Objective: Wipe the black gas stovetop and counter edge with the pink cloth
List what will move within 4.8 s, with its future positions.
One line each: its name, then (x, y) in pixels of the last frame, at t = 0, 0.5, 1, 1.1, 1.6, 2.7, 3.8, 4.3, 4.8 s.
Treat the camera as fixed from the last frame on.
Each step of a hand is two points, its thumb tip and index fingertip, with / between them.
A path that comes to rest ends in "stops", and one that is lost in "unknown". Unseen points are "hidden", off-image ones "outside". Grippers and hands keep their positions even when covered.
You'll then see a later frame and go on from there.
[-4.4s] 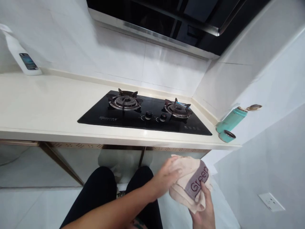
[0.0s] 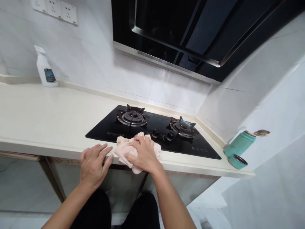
pink cloth: (133, 151) (188, 158) (197, 149) (190, 148) (163, 156) (182, 143) (165, 118) (163, 125) (158, 128)
right hand: (126, 157)/(129, 148) (190, 155)/(189, 154) (196, 144)/(199, 143) (189, 145)/(191, 143) (165, 152)/(165, 151) (176, 131)/(179, 135) (168, 109)/(171, 111) (159, 124)/(163, 121) (160, 127)/(161, 131)

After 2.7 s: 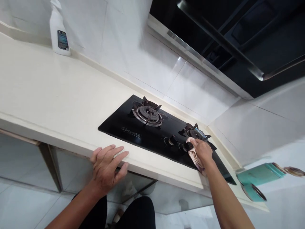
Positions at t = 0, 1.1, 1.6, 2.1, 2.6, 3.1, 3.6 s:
pink cloth: (195, 154) (183, 123) (177, 128) (175, 133) (171, 130) (161, 127) (147, 146)
right hand: (192, 140)/(193, 144) (191, 114)/(192, 117) (173, 126)/(177, 124) (178, 133)/(177, 137) (173, 129)/(172, 132) (156, 131)/(158, 134) (142, 154)/(148, 154)

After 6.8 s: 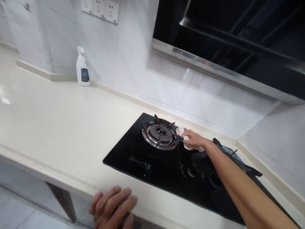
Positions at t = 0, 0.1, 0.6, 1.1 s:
pink cloth: (188, 139) (189, 146) (178, 156) (159, 160)
right hand: (185, 143)/(182, 140) (184, 149)/(184, 148) (177, 157)/(183, 165) (149, 167)/(159, 178)

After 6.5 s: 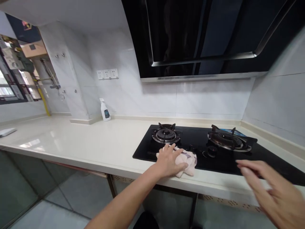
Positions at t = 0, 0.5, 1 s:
pink cloth: (184, 162) (190, 162) (136, 149)
left hand: (189, 167)/(183, 150) (195, 169)/(192, 157) (136, 148)/(135, 144)
right hand: (243, 175)/(236, 168) (222, 179)/(216, 169) (223, 180)/(215, 169)

